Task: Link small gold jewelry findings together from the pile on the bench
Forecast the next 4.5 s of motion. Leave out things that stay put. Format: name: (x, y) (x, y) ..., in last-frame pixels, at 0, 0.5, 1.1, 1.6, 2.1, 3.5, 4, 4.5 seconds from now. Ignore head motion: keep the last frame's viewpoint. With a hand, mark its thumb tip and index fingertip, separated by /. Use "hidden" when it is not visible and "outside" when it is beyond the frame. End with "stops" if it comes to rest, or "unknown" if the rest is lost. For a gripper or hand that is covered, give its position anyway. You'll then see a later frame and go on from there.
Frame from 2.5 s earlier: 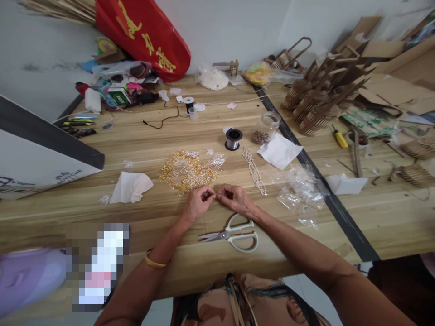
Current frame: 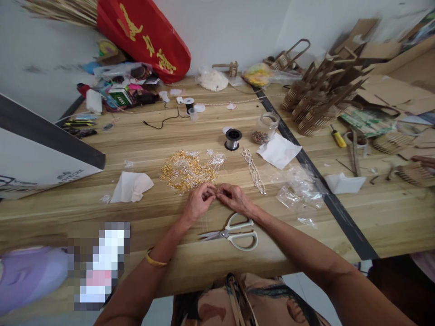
right hand: (218, 196)/(217, 197) (218, 195)/(218, 196) (217, 196)/(217, 196) (218, 196)/(218, 193) (220, 194)/(216, 186) (219, 193)/(217, 193) stops

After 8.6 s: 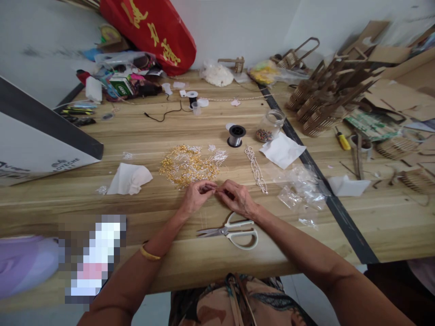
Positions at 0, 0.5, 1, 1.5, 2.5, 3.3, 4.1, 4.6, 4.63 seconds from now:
thin clear beading thread with gold findings: (216, 190) (216, 190) (216, 190) (216, 189) (217, 189) (217, 189) (218, 188) (224, 182) (224, 182)
left hand: (216, 192)/(217, 188) (215, 192)/(217, 187) (214, 192)/(218, 187) (215, 190)/(218, 186) (216, 191)/(218, 187) (217, 191)/(218, 186) (214, 195)/(216, 196) (208, 196)/(211, 198) (208, 196)/(211, 198)
right hand: (220, 194)/(218, 195) (220, 194)/(218, 195) (220, 194)/(218, 195) (220, 193)/(218, 195) (220, 193)/(219, 195) (218, 195)/(216, 187) (222, 187)/(221, 188) (226, 181)/(226, 180) (227, 181)/(227, 179)

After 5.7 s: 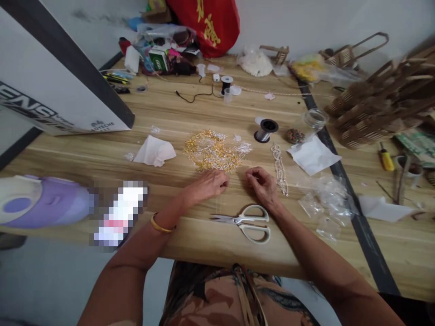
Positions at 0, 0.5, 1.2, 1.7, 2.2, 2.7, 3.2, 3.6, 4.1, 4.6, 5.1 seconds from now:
thin clear beading thread with gold findings: (245, 174) (244, 175) (239, 172) (236, 170) (236, 172) (236, 173) (236, 173) (236, 171) (240, 169) stops
left hand: (225, 186)/(224, 189) (224, 185)/(222, 188) (219, 179)/(221, 178) (218, 180)/(216, 184) (214, 180)/(213, 184) (232, 176)/(233, 176) (232, 176)/(234, 179) (233, 172)/(233, 175) stops
right hand: (248, 177)/(247, 177) (247, 176)/(245, 176) (244, 174)/(241, 174) (242, 174)/(238, 174) (240, 178)/(234, 177) (240, 177)/(235, 177) (240, 177)/(235, 177) (242, 175)/(238, 176) (245, 170)/(244, 174) stops

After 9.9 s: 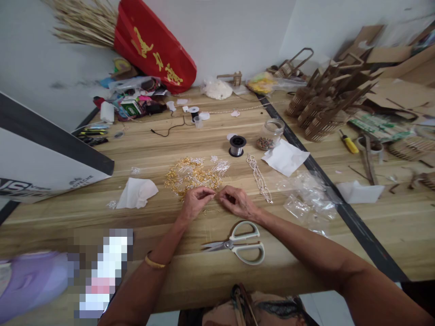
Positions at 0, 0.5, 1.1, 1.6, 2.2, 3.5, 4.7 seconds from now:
left hand: (216, 197)/(215, 194) (216, 197)/(216, 195) (218, 200)/(216, 197) (218, 198)/(216, 199) (218, 198)/(218, 201) (208, 191)/(211, 193) (207, 190)/(208, 192)

